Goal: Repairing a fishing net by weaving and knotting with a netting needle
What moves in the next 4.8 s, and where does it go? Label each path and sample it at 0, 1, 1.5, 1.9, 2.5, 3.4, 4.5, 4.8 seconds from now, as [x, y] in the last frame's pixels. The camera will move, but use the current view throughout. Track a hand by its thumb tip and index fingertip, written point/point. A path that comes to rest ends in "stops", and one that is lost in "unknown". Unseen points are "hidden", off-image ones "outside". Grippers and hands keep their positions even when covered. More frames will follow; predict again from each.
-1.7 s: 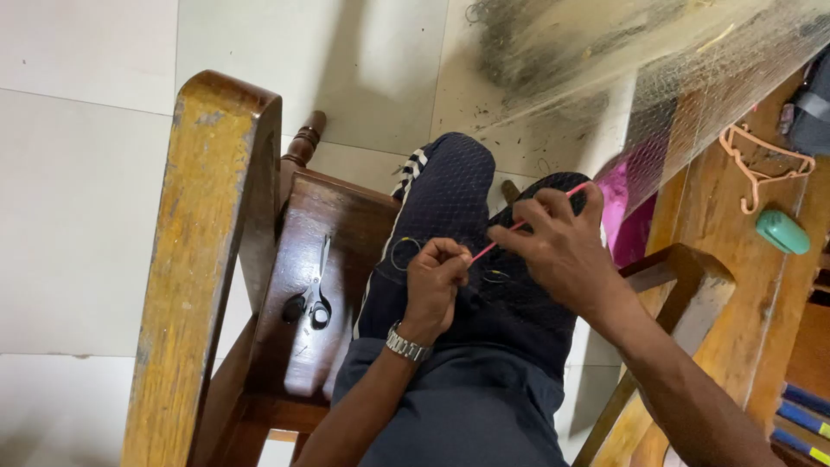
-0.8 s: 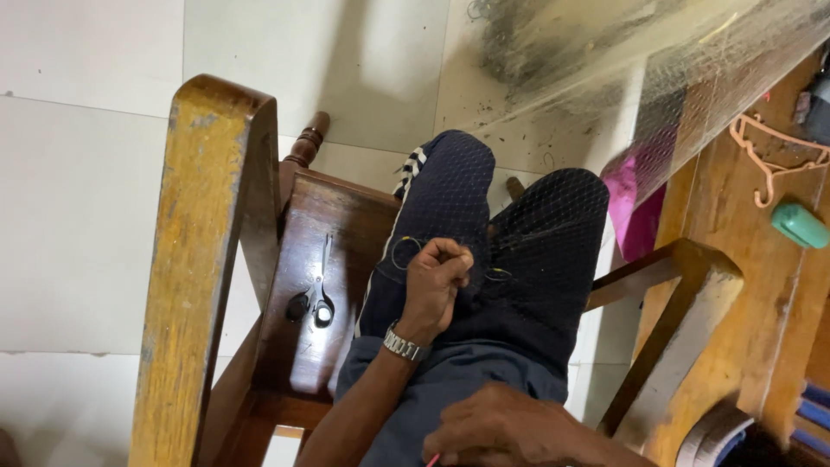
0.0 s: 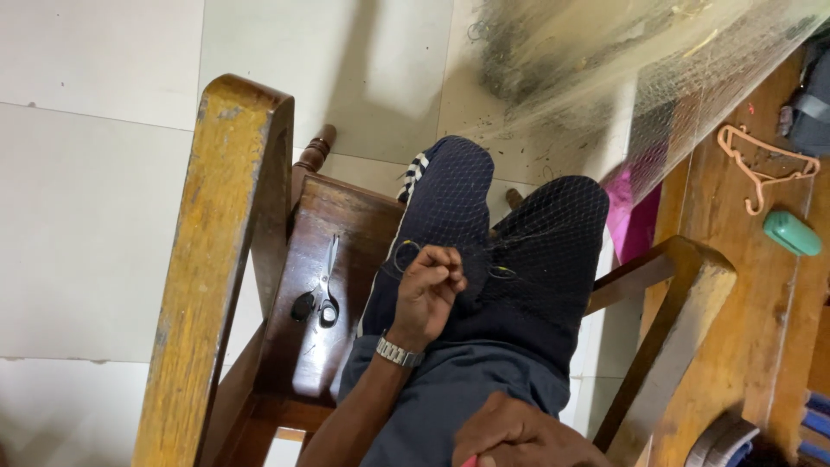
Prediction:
pink netting needle: [469, 462] [291, 372] [509, 188] [507, 270] [496, 246] [460, 227] [497, 457] [441, 442]
left hand: [447, 273]/[444, 265] [455, 270]/[439, 267] [468, 265]/[448, 264] [468, 265]/[451, 262] [470, 260]/[453, 255] [476, 252]/[464, 251] [453, 275]/[449, 268] [454, 274]/[447, 266]
right hand: [469, 449]/outside [299, 380]/[286, 394] [537, 184]/[534, 184] [523, 276]/[514, 265] [501, 244]/[501, 240] [460, 229]/[466, 232] [497, 453]/[467, 464] [444, 452]/[424, 463]

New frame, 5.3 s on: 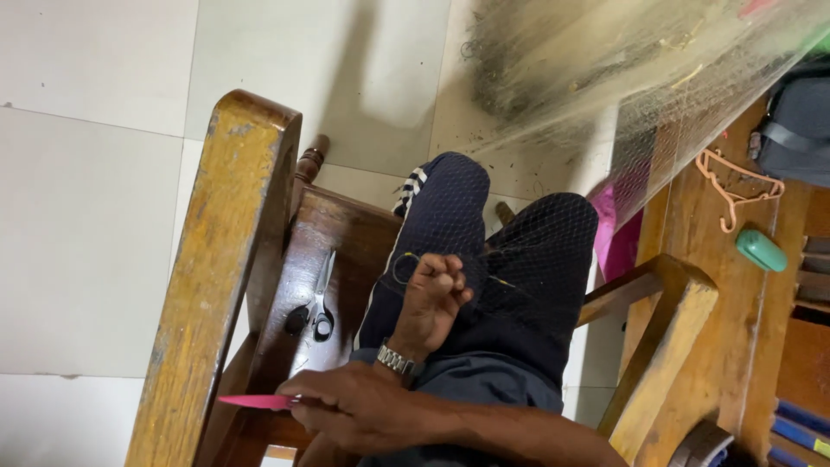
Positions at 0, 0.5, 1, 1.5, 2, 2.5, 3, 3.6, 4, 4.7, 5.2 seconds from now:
pink netting needle: [270, 402] [476, 211] [496, 252] [435, 250] [466, 237] [460, 228] [496, 209] [474, 303] [454, 367] [558, 356] [515, 304]
translucent fishing net: [610, 104] [598, 98] [599, 97] [599, 99] [592, 94] [595, 98] [593, 101] [594, 101] [597, 99] [618, 112] [605, 115]
left hand: [451, 281]/[442, 274] [456, 271]/[445, 275] [457, 270]/[447, 272] [458, 270]/[446, 272] [462, 269]/[447, 271] [462, 267]/[449, 270] [460, 269]/[448, 270] [458, 268]/[446, 271] [457, 267]/[445, 273] [481, 321]/[489, 304] [467, 362]/[476, 358]
right hand: [298, 408]/[284, 406] [500, 204]/[483, 203] [522, 248]/[504, 250] [439, 253]/[440, 249] [477, 219]/[466, 231] [492, 192]/[472, 197] [497, 208]/[482, 216] [473, 288]/[460, 288] [485, 331]/[452, 343] [551, 371]/[545, 358] [520, 314]/[515, 302]

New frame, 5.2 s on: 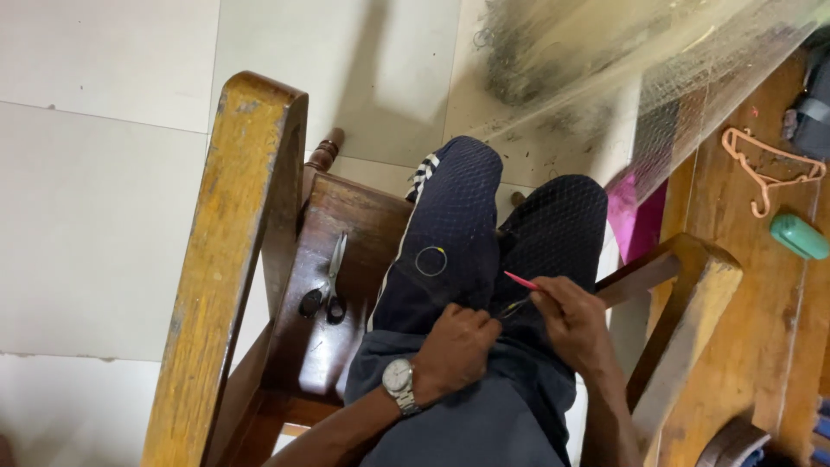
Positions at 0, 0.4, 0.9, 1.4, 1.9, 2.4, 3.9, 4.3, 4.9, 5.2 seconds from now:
pink netting needle: [529, 285] [495, 317] [513, 323] [497, 337] [567, 330] [510, 273] hidden hidden [447, 105] outside
translucent fishing net: [620, 88] [619, 90] [634, 92] [588, 90] [646, 70] [666, 41] outside outside outside outside
left hand: [482, 344]/[490, 341] [464, 361]/[472, 360] [457, 367]/[461, 370] [451, 358]/[454, 364] [489, 317]/[494, 303] [520, 255]/[541, 259] unknown
right hand: [534, 295]/[530, 284] [504, 325]/[498, 314] [519, 331]/[514, 321] [507, 347]/[504, 342] [568, 338]/[563, 324] [569, 319]/[559, 291] outside outside outside outside

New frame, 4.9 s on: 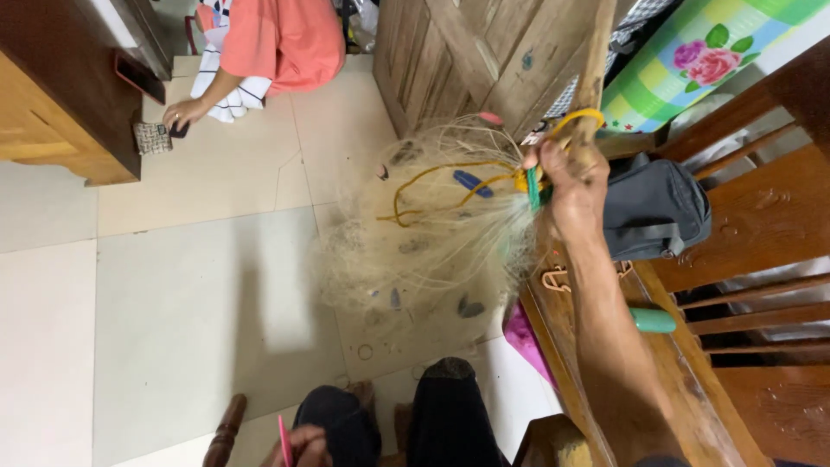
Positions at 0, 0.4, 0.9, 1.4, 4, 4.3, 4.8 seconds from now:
pink netting needle: [284, 442] [397, 305] [357, 322] [364, 325] outside outside outside
translucent fishing net: [428, 233] [409, 263] [435, 275] [429, 291] [478, 203] [438, 270] [435, 466]
wooden stick: [590, 91] [477, 199] [368, 315] [378, 310] hidden hidden hidden
left hand: [305, 444]/[321, 426] [419, 315]/[420, 314] [402, 322]/[393, 287] [402, 304]/[409, 312] outside outside outside
right hand: [546, 142]/[547, 157] [464, 237]/[464, 237] [417, 327]/[416, 330] [409, 319]/[416, 299] [522, 229]/[514, 223] [486, 437]/[482, 423] outside

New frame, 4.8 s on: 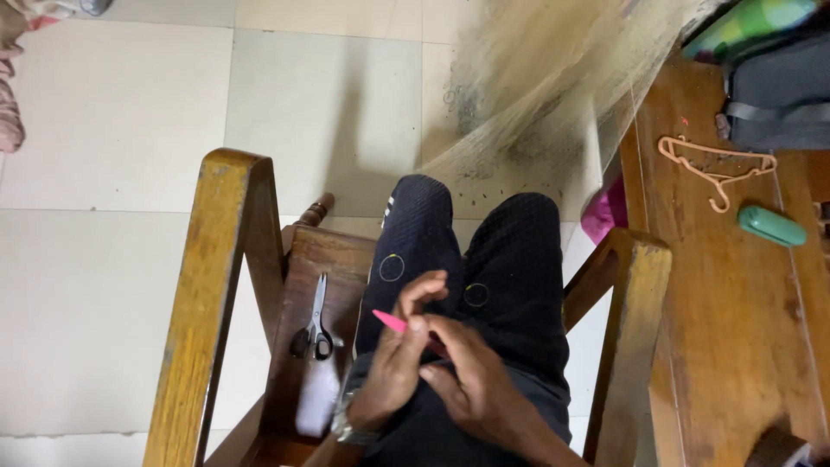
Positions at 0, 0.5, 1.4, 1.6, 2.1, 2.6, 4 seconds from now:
pink netting needle: [399, 326] [429, 416] [400, 420] [383, 426] [441, 332] [479, 223] [393, 426]
translucent fishing net: [558, 93] [550, 105] [546, 109] [546, 112] [543, 110] stops
left hand: [416, 323]/[438, 282] [413, 276]/[412, 270] [429, 242]/[437, 241] [429, 243]/[437, 243] [439, 257]/[428, 245] [441, 256]/[432, 244] [443, 261]/[432, 251]
right hand: [424, 368]/[421, 321] [459, 405]/[438, 402] [436, 403]/[417, 404] [416, 412]/[405, 407] [469, 325]/[465, 321] [501, 216]/[483, 216] [408, 406]/[399, 406]

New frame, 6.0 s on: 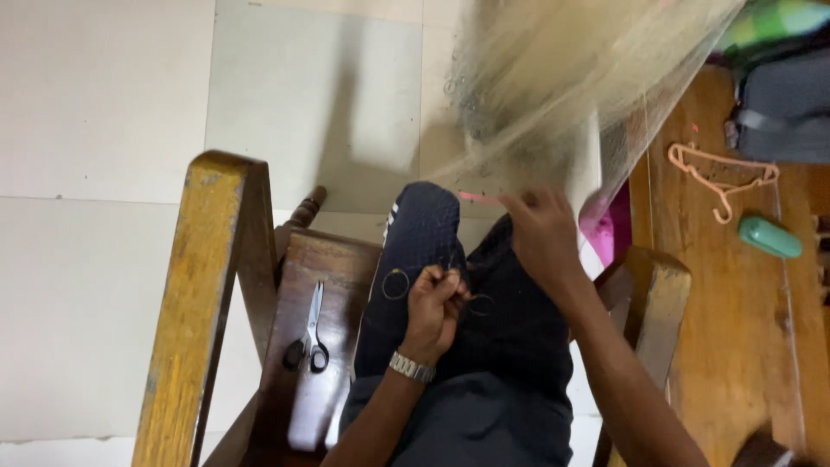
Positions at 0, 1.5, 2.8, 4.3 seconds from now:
pink netting needle: [490, 200] [450, 257] [376, 449] [473, 272]
translucent fishing net: [571, 99] [563, 102] [573, 119] [563, 121]
left hand: [459, 274]/[440, 272] [458, 273]/[445, 272] [457, 301]/[438, 291] [447, 272]/[438, 270]
right hand: [505, 211]/[497, 198] [462, 267]/[468, 255] [388, 450]/[366, 454] [485, 279]/[482, 266]

